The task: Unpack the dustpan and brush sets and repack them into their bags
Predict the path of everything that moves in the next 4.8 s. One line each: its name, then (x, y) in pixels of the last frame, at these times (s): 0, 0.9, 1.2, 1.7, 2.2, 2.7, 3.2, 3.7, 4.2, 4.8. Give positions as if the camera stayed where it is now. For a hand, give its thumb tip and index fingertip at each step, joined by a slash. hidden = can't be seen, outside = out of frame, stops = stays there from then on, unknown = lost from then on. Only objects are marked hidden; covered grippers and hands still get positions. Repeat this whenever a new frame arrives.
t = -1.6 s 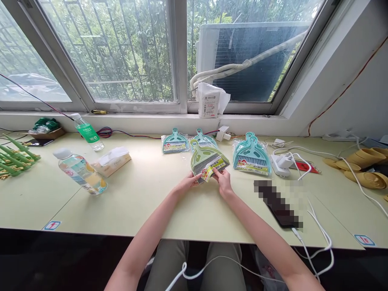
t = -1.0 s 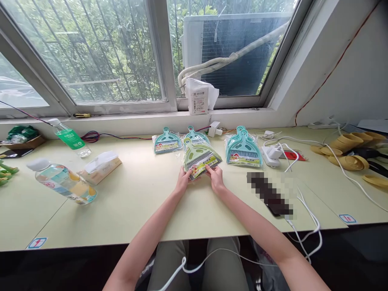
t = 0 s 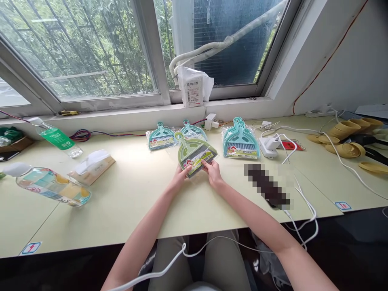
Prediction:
bagged green dustpan and brush set: (195, 154) (194, 154) (190, 154) (191, 154) (184, 156) (190, 156) (211, 145) (246, 147) (243, 144) (243, 146)
left hand: (192, 165)/(191, 160) (190, 167)/(188, 158) (186, 165)/(186, 158) (184, 165)/(185, 160) (175, 166)/(177, 160) (184, 169)/(185, 164) (208, 169)/(187, 149) (232, 161)/(228, 146) (231, 157)/(223, 146) (238, 161)/(224, 144)
right hand: (201, 159)/(203, 158) (211, 152)/(207, 154) (201, 159)/(203, 154) (204, 155)/(203, 155) (204, 160)/(200, 159) (206, 157)/(203, 149) (228, 149)/(227, 144) (262, 156)/(262, 152) (260, 153)/(264, 144) (263, 169)/(254, 169)

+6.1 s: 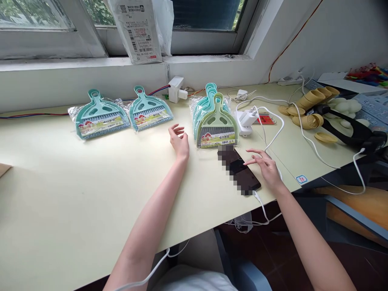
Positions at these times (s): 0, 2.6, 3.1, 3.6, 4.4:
left hand: (185, 134)/(179, 125) (187, 137)/(188, 130) (187, 137)/(188, 131) (188, 137)/(189, 131) (183, 137)/(185, 131)

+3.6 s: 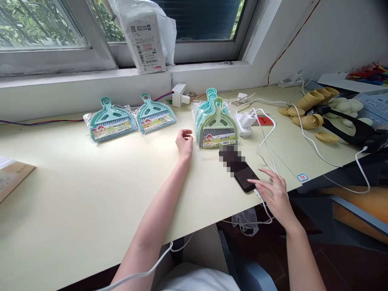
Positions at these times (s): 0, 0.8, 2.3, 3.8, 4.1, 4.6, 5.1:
teal dustpan: (155, 115) (155, 115) (146, 155) (142, 144) (141, 142) (147, 147) (159, 138)
small teal brush: (153, 112) (153, 112) (146, 152) (140, 142) (139, 140) (144, 145) (156, 137)
colorful paper label card: (157, 121) (157, 121) (143, 171) (137, 168) (136, 163) (143, 171) (152, 167)
clear plastic bag: (155, 116) (155, 116) (145, 158) (138, 150) (137, 148) (134, 149) (68, 142)
left hand: (190, 138)/(192, 132) (186, 138)/(188, 132) (126, 167)/(125, 161) (131, 158)/(129, 144) (126, 157)/(126, 145) (116, 146)/(125, 145) (70, 151)/(76, 148)
right hand: (257, 185)/(249, 180) (221, 207)/(217, 192) (165, 159)/(163, 148) (151, 162)/(147, 158) (155, 154)/(156, 158) (156, 154)/(164, 150) (167, 147)/(174, 144)

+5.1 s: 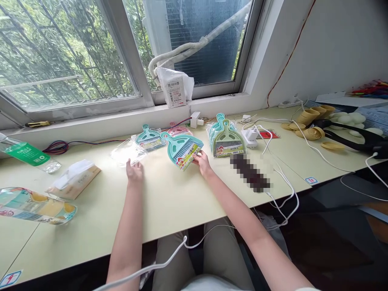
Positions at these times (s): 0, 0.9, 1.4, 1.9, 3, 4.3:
teal dustpan: (183, 150) (174, 157) (177, 169) (168, 161) (173, 172) (181, 181)
small teal brush: (181, 149) (173, 157) (177, 167) (205, 163) (183, 167) (181, 177)
colorful paper label card: (189, 155) (190, 159) (198, 157) stops
clear plastic bag: (129, 151) (119, 159) stops
left hand: (129, 157)/(129, 156) (164, 157)/(165, 156) (170, 158)/(174, 158) (156, 155)/(159, 154) (169, 161)/(172, 160) (179, 166)/(178, 168)
right hand: (191, 153)/(195, 152) (192, 156)/(191, 157) (184, 160)/(182, 158) (205, 147)/(201, 157) (189, 156)/(189, 156) (182, 165)/(181, 165)

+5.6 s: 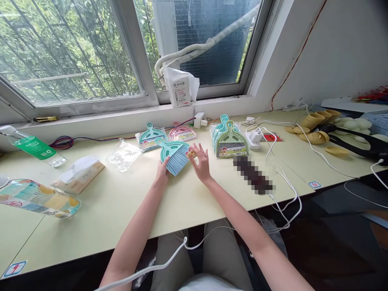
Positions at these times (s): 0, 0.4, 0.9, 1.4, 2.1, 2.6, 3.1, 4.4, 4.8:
teal dustpan: (174, 156) (179, 154) (181, 155) (180, 155) (182, 155) (182, 155) (182, 158) (186, 161) (180, 165)
small teal brush: (173, 155) (176, 154) (178, 154) (178, 153) (180, 152) (180, 153) (179, 155) (184, 160) (177, 164)
colorful paper label card: (192, 154) (182, 159) (182, 159) (183, 162) (185, 160) (184, 162) (183, 163) (190, 164) (182, 170)
clear plastic bag: (124, 156) (124, 156) (124, 156) (124, 156) (124, 156) (124, 156) (131, 154) (146, 160) (156, 152)
left hand: (170, 155)/(170, 153) (179, 162)/(174, 155) (179, 164)/(173, 153) (173, 159)/(173, 155) (172, 158)/(176, 156) (176, 163)/(176, 156) (149, 165)/(152, 157) (156, 162)/(158, 162) (161, 159)/(163, 156)
right hand: (189, 156)/(189, 147) (178, 168)/(180, 154) (189, 158)/(197, 151) (185, 164)/(187, 159) (186, 163)/(189, 158) (186, 161)/(188, 159) (187, 162)/(188, 159) (192, 164)/(192, 160) (187, 167)/(187, 163)

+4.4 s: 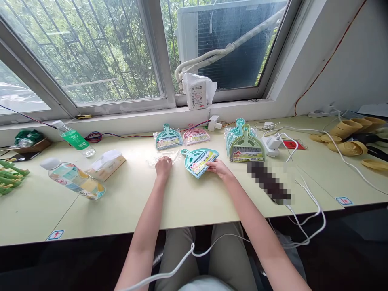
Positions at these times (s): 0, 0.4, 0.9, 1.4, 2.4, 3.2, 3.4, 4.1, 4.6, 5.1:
teal dustpan: (199, 161) (193, 164) (194, 163) (194, 157) (202, 151) (199, 152) (200, 152) (200, 153) (187, 150) (191, 155)
small teal brush: (197, 159) (190, 163) (192, 161) (192, 154) (201, 149) (198, 150) (199, 150) (199, 150) (186, 147) (190, 153)
colorful paper label card: (204, 163) (196, 168) (198, 165) (196, 161) (206, 157) (204, 158) (205, 157) (203, 158) (190, 154) (192, 160)
clear plastic bag: (162, 157) (172, 149) (179, 149) (190, 143) (200, 146) (197, 150) (198, 151) (201, 155) (188, 151) (192, 157)
left hand: (171, 160)/(172, 160) (176, 156)/(178, 154) (179, 156)/(181, 154) (178, 152)/(180, 150) (193, 159)/(195, 154) (192, 163)/(197, 153) (196, 164)/(201, 157) (194, 160)/(193, 156) (181, 156)/(178, 150) (182, 157)/(185, 155)
right hand: (205, 164)/(205, 160) (200, 166)/(200, 163) (200, 165)/(201, 161) (198, 162)/(200, 160) (205, 159)/(206, 157) (199, 161)/(201, 159) (200, 161)/(202, 158) (203, 159)/(205, 156) (210, 158)/(208, 151) (206, 156)/(203, 156)

